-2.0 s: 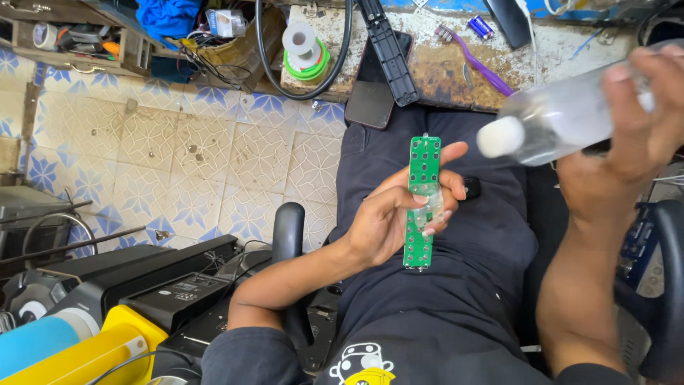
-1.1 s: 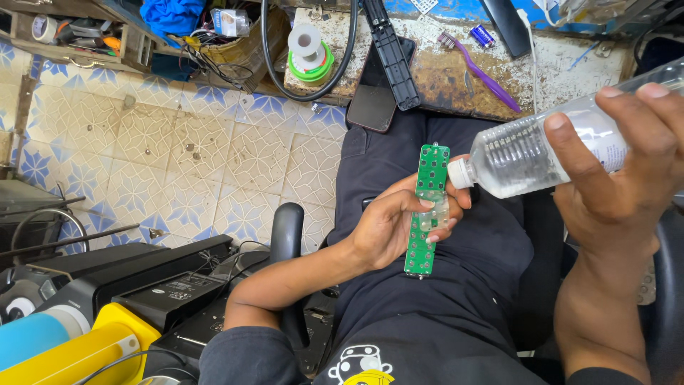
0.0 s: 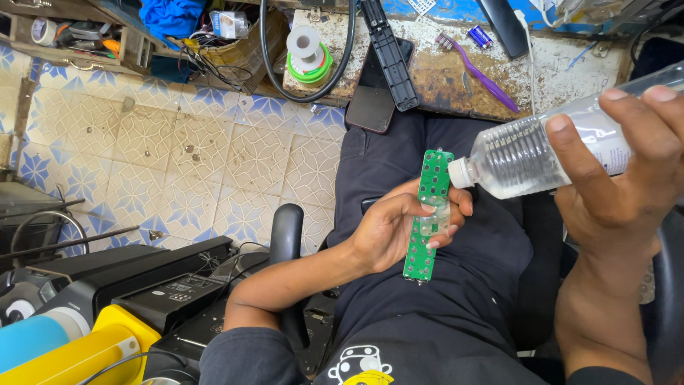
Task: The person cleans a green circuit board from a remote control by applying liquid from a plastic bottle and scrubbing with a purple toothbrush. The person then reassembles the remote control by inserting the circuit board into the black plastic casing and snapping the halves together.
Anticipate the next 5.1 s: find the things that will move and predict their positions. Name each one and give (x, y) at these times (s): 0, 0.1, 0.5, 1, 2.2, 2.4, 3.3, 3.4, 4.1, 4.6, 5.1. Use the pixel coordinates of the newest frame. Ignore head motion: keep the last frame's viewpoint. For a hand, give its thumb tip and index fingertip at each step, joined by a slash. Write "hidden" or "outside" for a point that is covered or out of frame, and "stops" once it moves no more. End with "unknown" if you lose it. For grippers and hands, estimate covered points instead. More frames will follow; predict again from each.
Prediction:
green circuit board: (429, 215) (429, 216) (430, 216) (433, 219) (433, 218) (436, 222) (434, 220) (434, 221) (440, 223) (430, 209) (423, 207)
clear plastic bottle with white cap: (577, 140) (577, 140) (589, 132) (597, 127) (607, 129) (602, 128) (598, 56) (608, 57) (616, 54) stops
purple toothbrush: (477, 73) (477, 73) (477, 73) (477, 73) (477, 73) (477, 73) (477, 73) (477, 73) (482, 71) (502, 160) (482, 178)
left hand: (431, 213)/(461, 196) (431, 214)/(464, 193) (433, 215)/(469, 180) (436, 215)/(479, 175) (437, 216)/(480, 176) (439, 218)/(483, 178) (438, 217)/(481, 177) (438, 217)/(482, 179) (443, 220)/(489, 181) (435, 207)/(476, 167) (428, 207)/(467, 161)
right hand: (580, 122)/(553, 121) (583, 126)/(554, 120) (615, 119)/(570, 107) (633, 125)/(573, 100) (634, 116)/(592, 104) (632, 122)/(580, 102) (547, 73)/(626, 53) (559, 64)/(638, 48) (485, 86)/(497, 71) (519, 157)/(520, 151) (514, 172)/(508, 175)

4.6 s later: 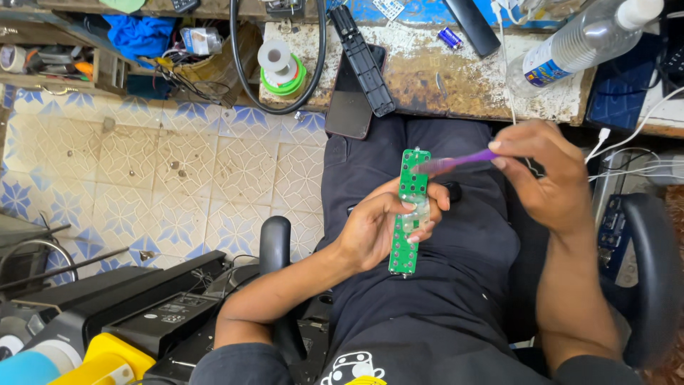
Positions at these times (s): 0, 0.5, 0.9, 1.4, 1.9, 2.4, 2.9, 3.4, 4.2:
green circuit board: (409, 212) (402, 210) (401, 209) (403, 208) (402, 206) (402, 206) (394, 207) (395, 201) (402, 205)
purple toothbrush: (472, 159) (455, 180) (475, 159) (456, 166) (463, 164) (456, 165) (475, 168) (465, 164) (496, 136)
left hand: (413, 210)/(450, 167) (406, 211)/(442, 161) (405, 212)/(440, 165) (408, 212)/(443, 161) (407, 209)/(443, 159) (407, 209)/(442, 157) (396, 208)/(433, 151) (398, 208)/(434, 149) (405, 211)/(440, 151)
right hand: (492, 154)/(492, 149) (488, 169)/(482, 172) (505, 156)/(502, 162) (485, 162)/(478, 166) (490, 160)/(484, 164) (486, 159)/(478, 163) (501, 159)/(500, 163) (487, 158)/(481, 161) (523, 140)/(517, 140)

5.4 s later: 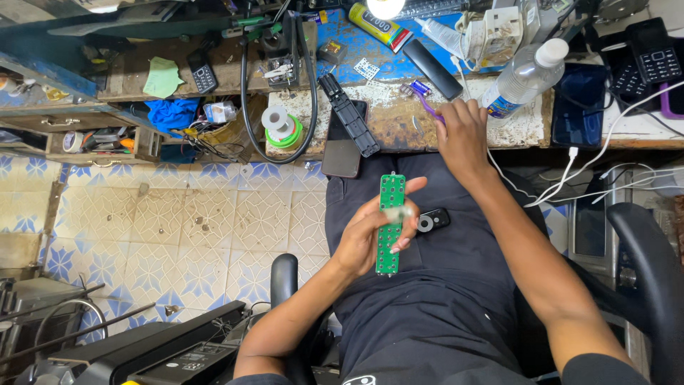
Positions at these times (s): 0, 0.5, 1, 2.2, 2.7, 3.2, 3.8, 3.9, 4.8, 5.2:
green circuit board: (390, 224) (390, 227) (394, 239) (398, 239) (398, 241) (395, 241) stops
clear plastic bottle with white cap: (520, 82) (520, 82) (520, 82) (520, 82) (520, 82) (520, 82) (515, 118) (499, 135) stops
left hand: (393, 216)/(418, 179) (396, 207)/(426, 200) (402, 210)/(427, 228) (400, 221)/(421, 238) (399, 222)/(417, 244) (395, 218)/(432, 216) stops
right hand: (436, 124)/(438, 114) (419, 177)/(407, 172) (415, 203)/(413, 212) (409, 211)/(405, 213) (410, 216)/(405, 213) (500, 123)/(563, 107) (480, 119)/(538, 91) (464, 138)/(492, 112) (460, 140)/(437, 147) (463, 141)/(437, 146)

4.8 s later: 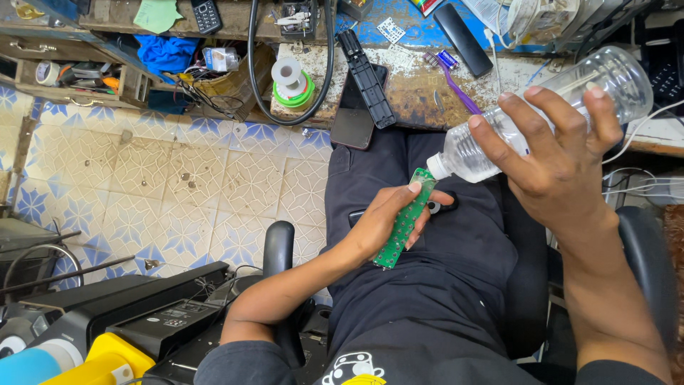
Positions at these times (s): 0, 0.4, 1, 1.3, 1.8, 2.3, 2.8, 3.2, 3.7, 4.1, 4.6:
clear plastic bottle with white cap: (547, 120) (551, 120) (545, 108) (573, 65) (571, 72) stops
purple toothbrush: (457, 91) (457, 91) (457, 91) (457, 91) (457, 91) (469, 82) (460, 165) (469, 162) (463, 162) (454, 166) (471, 162)
left hand: (419, 182)/(450, 200) (419, 183)/(450, 200) (422, 185)/(453, 204) (423, 184)/(454, 204) (425, 184)/(455, 203) (418, 189)/(448, 197) (407, 177)/(440, 189) (408, 177)/(440, 194) stops
right hand: (501, 119)/(475, 124) (505, 121)/(476, 122) (514, 117)/(514, 82) (526, 82)/(608, 58) (574, 96)/(596, 87) (469, 97)/(483, 90) (480, 160)/(484, 161) (491, 156)/(493, 158) (485, 157)/(487, 160) (477, 161)/(480, 161) (491, 159)/(495, 159)

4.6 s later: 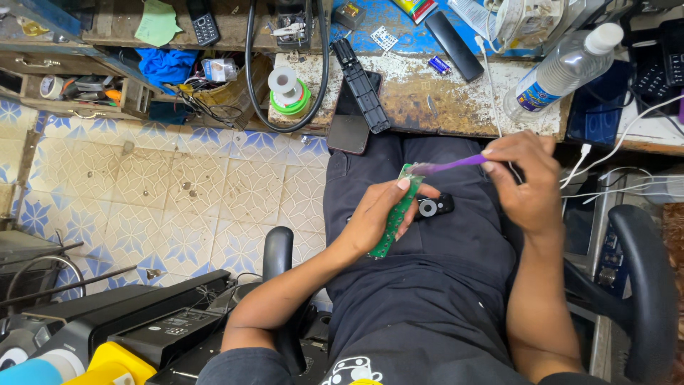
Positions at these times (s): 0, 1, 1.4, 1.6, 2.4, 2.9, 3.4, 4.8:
green circuit board: (397, 213) (396, 211) (397, 213) (400, 218) (408, 224) stops
purple toothbrush: (463, 163) (466, 106) stops
left hand: (406, 178)/(437, 196) (402, 175)/(432, 195) (395, 170)/(428, 205) (401, 172)/(420, 227) (409, 183)/(417, 238) (418, 189)/(418, 241) (418, 183)/(422, 240) (416, 174)/(432, 235)
right hand: (483, 159)/(486, 159) (471, 124)/(479, 114) (451, 138)/(444, 134) (416, 183)/(413, 182) (416, 181)/(414, 182) (419, 177)/(421, 189) (437, 161)/(421, 181) (427, 170)/(414, 182)

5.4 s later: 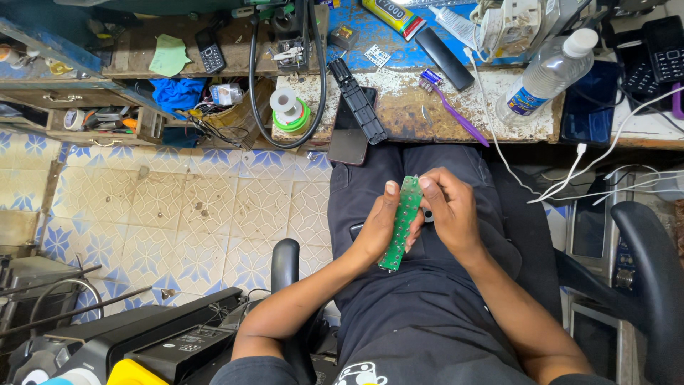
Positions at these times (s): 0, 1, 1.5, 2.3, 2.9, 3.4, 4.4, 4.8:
green circuit board: (402, 224) (415, 220) (402, 217) (419, 235) (422, 224) (422, 230) (423, 222) (422, 222)
left hand: (392, 181)/(427, 216) (421, 194)/(432, 213) (407, 182)/(406, 211) (407, 190)/(403, 207) (406, 189)/(407, 196) stops
right hand: (426, 179)/(418, 192) (438, 166)/(432, 187) (424, 180)/(419, 190) (426, 184)/(424, 207) (424, 184)/(419, 199) (426, 190)/(421, 203) (420, 195)/(414, 190) (419, 194)/(415, 190)

